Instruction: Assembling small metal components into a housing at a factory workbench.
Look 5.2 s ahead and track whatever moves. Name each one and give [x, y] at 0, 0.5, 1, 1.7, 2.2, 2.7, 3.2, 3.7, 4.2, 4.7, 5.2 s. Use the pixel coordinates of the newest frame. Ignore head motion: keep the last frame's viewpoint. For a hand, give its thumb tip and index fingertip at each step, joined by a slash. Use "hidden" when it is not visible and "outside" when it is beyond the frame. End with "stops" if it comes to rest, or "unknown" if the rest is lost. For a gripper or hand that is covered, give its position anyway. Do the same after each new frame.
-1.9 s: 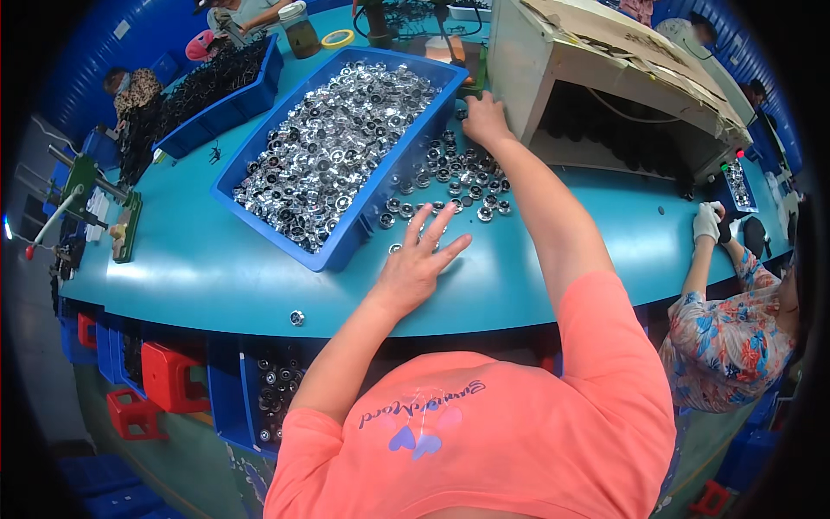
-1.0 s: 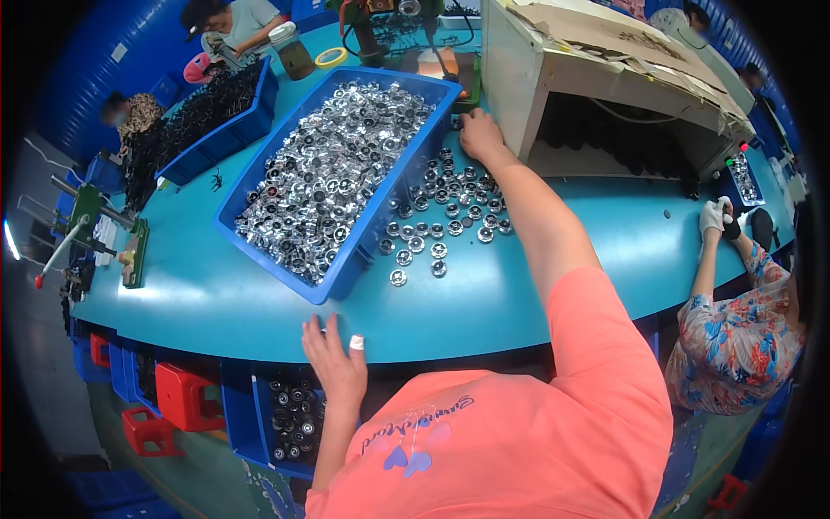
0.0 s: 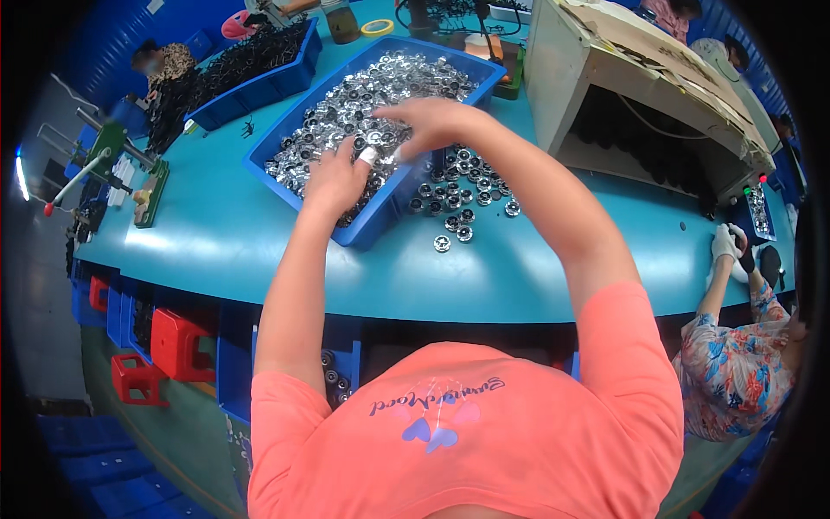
handful of chrome wheel hubs: [380, 140] [382, 107] [489, 118] [483, 179] [487, 167] stops
black rubber tire: hidden hidden hidden hidden hidden hidden [578, 143] [597, 166] [502, 216] [489, 220] [487, 223]
left hand: [368, 159]/[351, 139] [369, 103]/[365, 100] [491, 119]/[487, 107] [466, 222]/[468, 192] [476, 239]/[476, 200] [479, 238]/[481, 206] [481, 238]/[483, 207] [475, 238]/[482, 208] [481, 197]/[508, 193] [469, 200]/[501, 200] [466, 202]/[500, 203]
right hand: [406, 155]/[383, 110] [363, 132]/[366, 101] [472, 140]/[474, 112] [524, 184]/[516, 148] [545, 222]/[548, 186] [559, 128]/[558, 109] [575, 149]/[575, 138] [597, 175]/[598, 163] [520, 234]/[514, 220] [564, 238]/[564, 214] [549, 231]/[552, 210]

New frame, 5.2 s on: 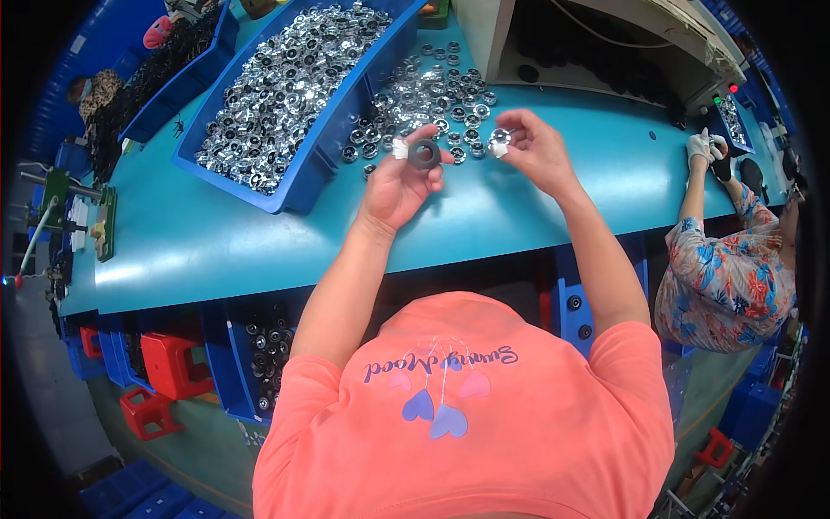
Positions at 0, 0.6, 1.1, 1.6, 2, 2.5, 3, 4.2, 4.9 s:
black rubber tire: [424, 154] [406, 151] [409, 155] [421, 151] [422, 147] [422, 152] [424, 157] [421, 148] [419, 149]
chrome wheel hub: [501, 138] [450, 130] [445, 143] [439, 149] [444, 148] [436, 151] [435, 158] [429, 152] [427, 154]
left hand: [394, 136]/[434, 130] [425, 153]/[411, 127] [430, 157]/[409, 136] [419, 146]/[431, 133] [410, 146]/[425, 131] [409, 145]/[432, 136] [427, 152]/[433, 136] [427, 149]/[427, 133] [419, 150]/[424, 134]
right hand: [498, 151]/[496, 127] [448, 148]/[441, 123] [449, 160]/[439, 133] [442, 162]/[442, 141] [443, 161]/[443, 137] [444, 161]/[439, 143] [442, 166]/[431, 146] stops

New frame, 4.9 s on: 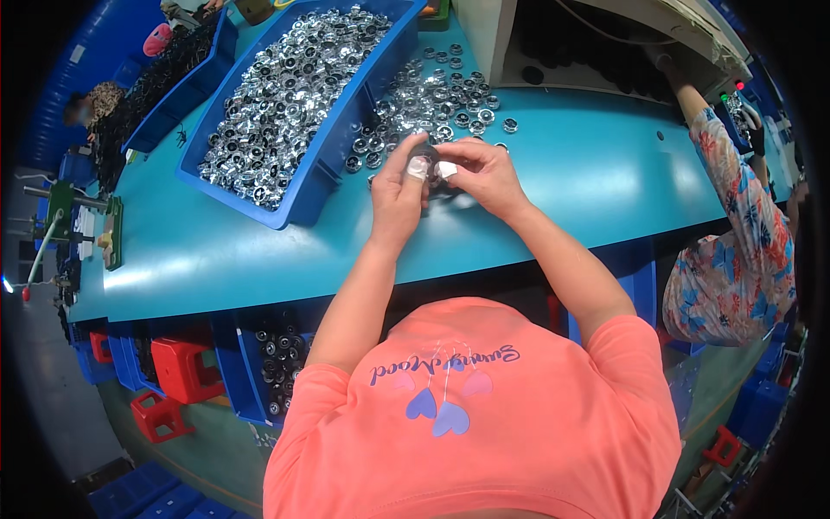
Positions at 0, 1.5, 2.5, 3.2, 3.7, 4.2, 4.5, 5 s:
black rubber tire: [423, 158] [431, 165] [433, 166] [432, 165] [433, 180] [370, 295] hidden hidden
chrome wheel hub: [432, 163] [435, 165] [436, 165] [433, 164] [434, 180] [373, 288] hidden hidden
left hand: [423, 159]/[428, 143] [451, 181]/[442, 147] [449, 181]/[441, 148] [450, 180]/[437, 148] [449, 198]/[433, 163] [392, 316]/[371, 280] [289, 369]/[272, 365] [298, 342]/[277, 351]
right hand: [442, 173]/[433, 154] [447, 164]/[436, 157] [457, 168]/[436, 151] [457, 170]/[440, 142] [451, 187]/[428, 150] [459, 198]/[431, 168] [442, 210]/[426, 191] [443, 202]/[432, 185]

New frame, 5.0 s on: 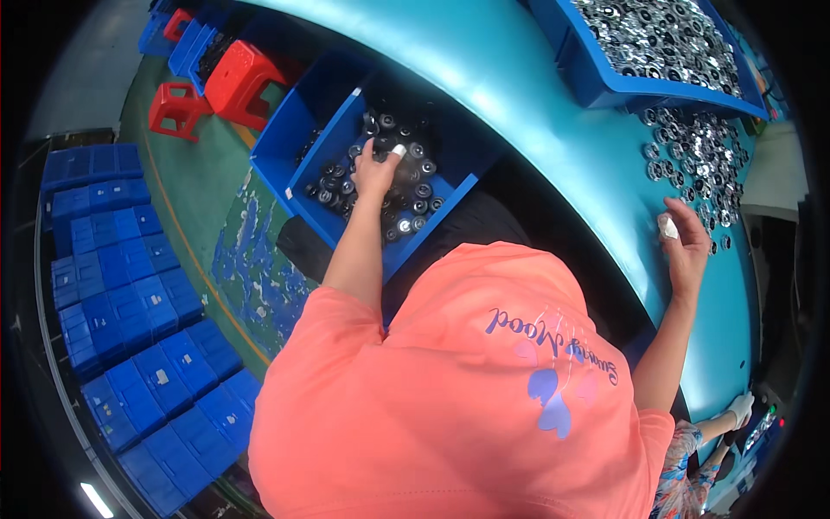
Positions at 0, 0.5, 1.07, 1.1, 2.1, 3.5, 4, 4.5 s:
black rubber tire: [760, 239] [760, 239] [758, 245] [757, 240] [695, 205] [694, 196] stops
chrome wheel hub: [725, 243] [725, 243] [725, 243] [725, 243] [726, 241] [701, 211] [701, 211] [705, 221]
left hand: [398, 154]/[367, 140] [420, 191]/[415, 162] [638, 212]/[652, 215] [649, 219]/[662, 219] [695, 175]/[707, 197] [695, 173]/[696, 191] [694, 175]/[696, 189] [688, 164]/[692, 186]
right hand: [662, 222]/[667, 203] [673, 235]/[676, 214] [750, 238]/[761, 240] [747, 237]/[759, 237] [721, 244]/[730, 233] [693, 224]/[702, 223] [692, 223]/[708, 215] [703, 227]/[719, 211]

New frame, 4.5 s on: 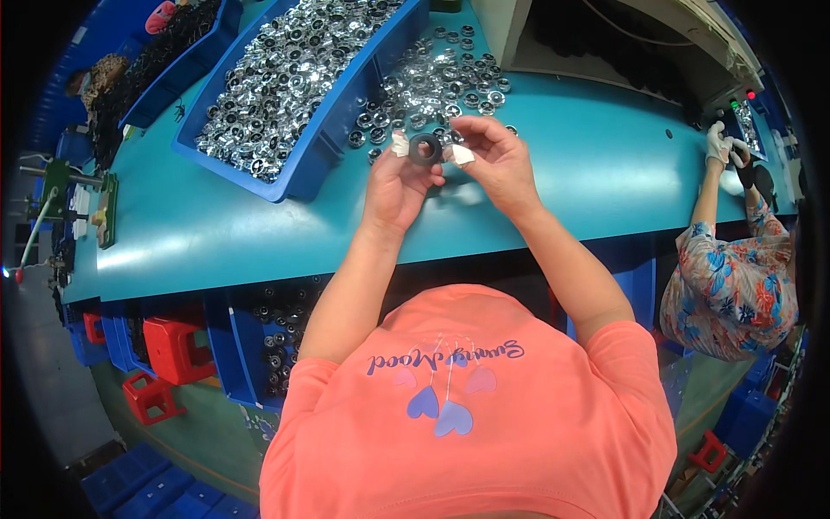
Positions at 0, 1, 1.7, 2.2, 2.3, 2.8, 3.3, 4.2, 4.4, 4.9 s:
chrome wheel hub: [453, 147] [439, 153] [435, 155] [427, 146] [429, 147] [427, 149] [427, 148] hidden hidden [441, 146]
left hand: [395, 136]/[421, 140] [416, 140]/[432, 134] [434, 149]/[431, 136] [428, 142]/[433, 122] [431, 144]/[435, 121] [430, 142]/[428, 127] [427, 143]/[430, 127] [429, 149]/[433, 132] [427, 151]/[430, 134] [449, 167]/[439, 123]
right hand: [452, 155]/[453, 123] [447, 163]/[442, 144] [439, 168]/[437, 140] [438, 157]/[435, 137] [442, 158]/[437, 135] [441, 162]/[432, 135] [444, 159]/[435, 137] [449, 154]/[437, 139] [446, 163]/[436, 143] [449, 155]/[440, 135]

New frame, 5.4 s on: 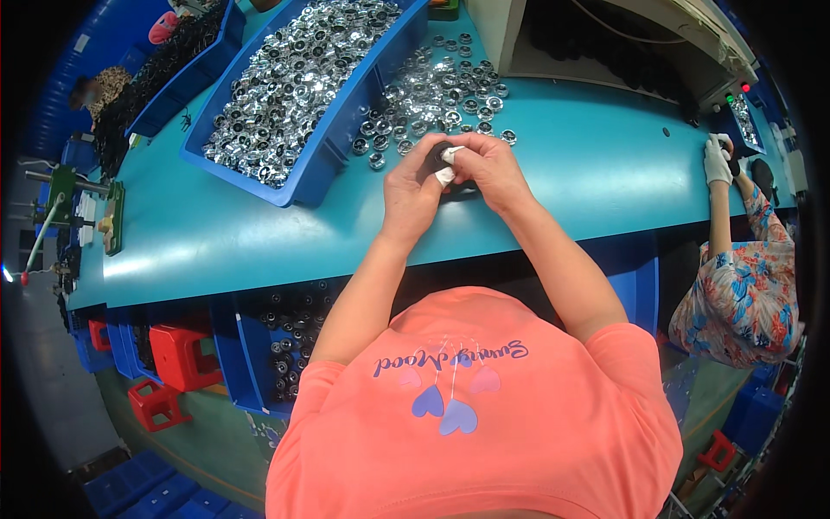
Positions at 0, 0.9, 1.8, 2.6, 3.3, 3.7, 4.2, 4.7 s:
black rubber tire: [440, 156] [437, 155] [436, 159] [447, 152] [430, 156] [432, 156] [404, 185] hidden
chrome wheel hub: [445, 154] [439, 154] [437, 160] [451, 148] [433, 155] [432, 154] [412, 186] hidden
left hand: [449, 173]/[442, 135] [452, 171]/[438, 138] [426, 158]/[433, 143] [452, 165]/[447, 135] [405, 147]/[428, 149] [412, 149]/[428, 140] [402, 189]/[404, 167] [273, 324]/[266, 314]
right hand: [451, 156]/[439, 144] [457, 162]/[441, 135] [449, 160]/[436, 147] [455, 147]/[444, 154] [446, 160]/[432, 149] [450, 156]/[434, 146] [472, 143]/[457, 132] [558, 69]/[562, 53]

